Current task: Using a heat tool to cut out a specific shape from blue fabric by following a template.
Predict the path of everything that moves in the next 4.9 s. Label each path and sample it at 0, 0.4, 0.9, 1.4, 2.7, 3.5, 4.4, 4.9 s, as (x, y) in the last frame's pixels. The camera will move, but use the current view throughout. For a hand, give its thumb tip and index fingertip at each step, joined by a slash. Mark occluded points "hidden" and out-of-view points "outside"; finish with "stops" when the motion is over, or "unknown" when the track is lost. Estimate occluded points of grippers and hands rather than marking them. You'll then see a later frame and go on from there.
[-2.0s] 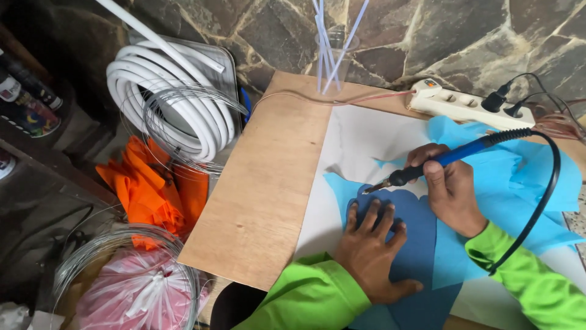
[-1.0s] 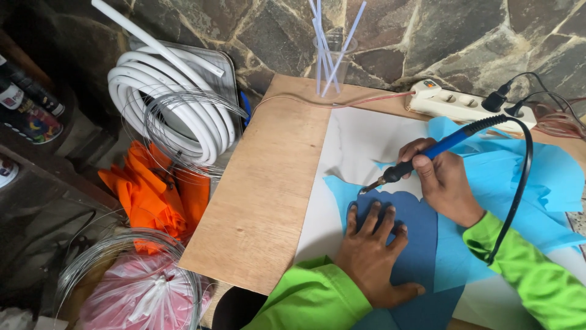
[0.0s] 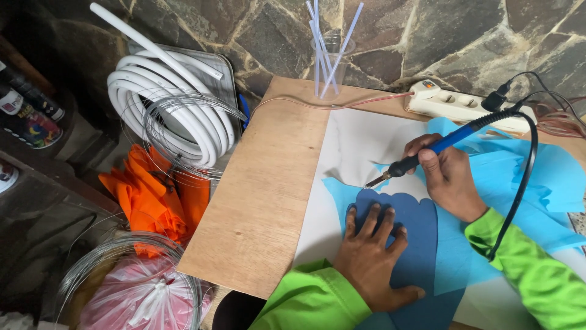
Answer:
blue and black soldering iron: (430, 151) (435, 150) (446, 157) (434, 171) (424, 190) (422, 196) (416, 205) (415, 217)
left hand: (421, 296)/(402, 231) (421, 297)/(401, 231) (421, 297)/(402, 231) (422, 298)/(401, 231) (422, 299)/(401, 230) (428, 300)/(400, 240) (408, 306)/(395, 254) (405, 308)/(395, 252)
right hand: (424, 151)/(409, 155) (428, 151)/(412, 154) (441, 158)/(424, 156) (423, 176)/(410, 170) (408, 197)/(398, 189) (406, 204)/(394, 196) (399, 216)/(389, 204) (398, 223)/(386, 213)

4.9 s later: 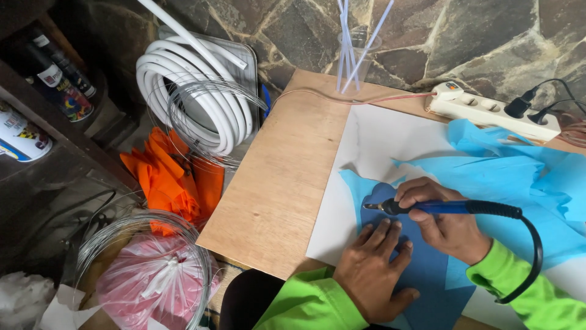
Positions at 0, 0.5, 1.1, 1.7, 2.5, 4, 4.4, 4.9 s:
blue and black soldering iron: (432, 207) (434, 215) outside outside (471, 306) outside outside outside
left hand: (415, 296)/(409, 242) (415, 295)/(410, 242) (417, 290)/(409, 238) (390, 234)/(398, 210) (389, 264)/(399, 213) (402, 242)/(396, 214) (400, 243)/(398, 213) (401, 241)/(408, 217)
right hand: (415, 212)/(403, 203) (413, 221)/(400, 210) outside outside (439, 288)/(445, 274) outside/(473, 322) outside outside/(548, 281)

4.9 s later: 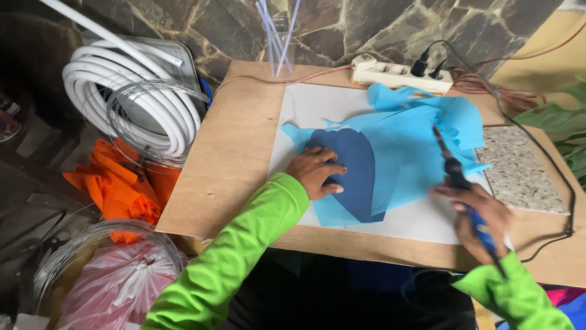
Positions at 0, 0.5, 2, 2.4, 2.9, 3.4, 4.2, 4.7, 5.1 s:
blue and black soldering iron: (467, 200) (460, 167) (397, 233) (409, 243) (411, 242) (417, 246) (435, 262) (441, 263) (414, 251)
large light blue fabric sheet: (414, 148) (434, 137) (428, 147) stops
left hand: (341, 190)/(344, 171) (341, 190)/(343, 172) (340, 190)/(343, 173) (340, 190)/(341, 174) (344, 195)/(341, 173) (347, 200)/(343, 173) (351, 206)/(345, 172) (351, 207)/(345, 172) (336, 185)/(343, 174)
right hand: (468, 197)/(437, 189) (459, 176)/(450, 164) (367, 227)/(372, 217) (379, 237)/(385, 228) (380, 234)/(379, 225) (387, 240)/(386, 231) (400, 248)/(400, 242) (409, 253)/(407, 245) (385, 235)/(385, 228)

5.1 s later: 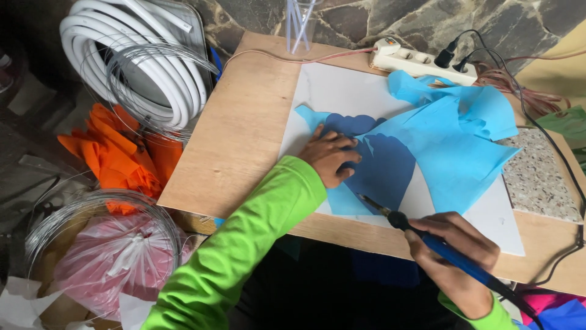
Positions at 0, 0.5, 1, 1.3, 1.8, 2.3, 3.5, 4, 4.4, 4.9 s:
blue and black soldering iron: (441, 249) (422, 234) (426, 240) (433, 244) (449, 259) (461, 268) (416, 227) (413, 230) (426, 240) (443, 254)
right hand: (409, 230)/(411, 223) (391, 217)/(394, 212) (397, 223)/(400, 220) (407, 226)/(410, 227) (415, 236)/(419, 238) (426, 249)/(429, 247) (387, 218)/(388, 207) (387, 217)/(387, 209) (400, 227)/(401, 220) (407, 240)/(410, 230)

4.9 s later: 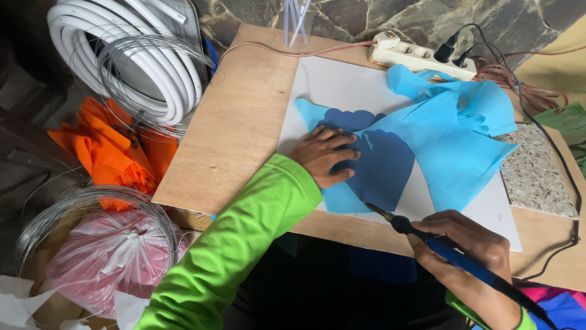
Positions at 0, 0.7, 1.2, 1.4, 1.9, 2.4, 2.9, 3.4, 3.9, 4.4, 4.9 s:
blue and black soldering iron: (447, 253) (492, 257) (403, 165) (390, 165) (392, 165) (394, 163) (409, 159) (432, 185) (379, 189) (372, 190) (373, 192)
narrow light blue fabric offcut: hidden hidden hidden (333, 176) (332, 179) (328, 172) (326, 163) stops
left hand: (351, 175)/(357, 158) (350, 175)/(357, 158) (354, 190)/(358, 158) (355, 192)/(360, 157) (349, 194)/(330, 138) (326, 142)/(329, 124) (334, 177)/(338, 144) stops
right hand: (410, 239)/(413, 228) (455, 251)/(455, 230) (374, 182)/(387, 157) (365, 188)/(378, 159) (366, 191)/(381, 161) (366, 191)/(382, 162) (397, 170)/(393, 146) (408, 183)/(407, 172) (355, 183)/(360, 171) (352, 185)/(356, 173) (353, 186)/(355, 177)

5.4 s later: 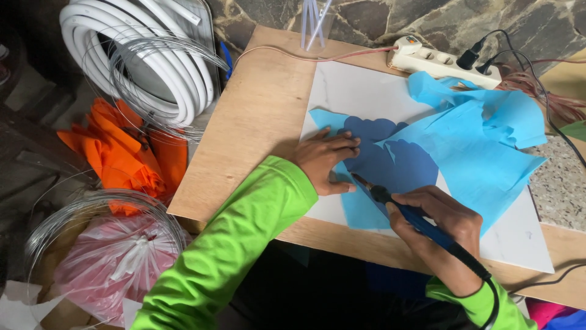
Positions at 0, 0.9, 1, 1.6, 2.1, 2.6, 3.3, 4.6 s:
blue and black soldering iron: (416, 219) (441, 233) (443, 234) (461, 243) (426, 219) (409, 213) (463, 242) (396, 163)
dark blue scalloped template: (391, 166) (391, 166) (391, 166) (391, 166) (391, 166) (391, 166) (391, 166) (379, 167)
left hand: (352, 189)/(357, 153) (353, 189)/(358, 153) (353, 188)/(358, 154) (353, 189)/(358, 153) (351, 189)/(357, 152) (351, 189)/(357, 153) (351, 190)/(357, 153) (347, 177)/(340, 130)
right hand: (390, 208)/(395, 200) (413, 220)/(420, 216) (417, 222)/(422, 218) (431, 230)/(436, 228) (403, 208)/(409, 201) (389, 203)/(394, 197) (433, 232)/(437, 227) (370, 178)/(381, 153)

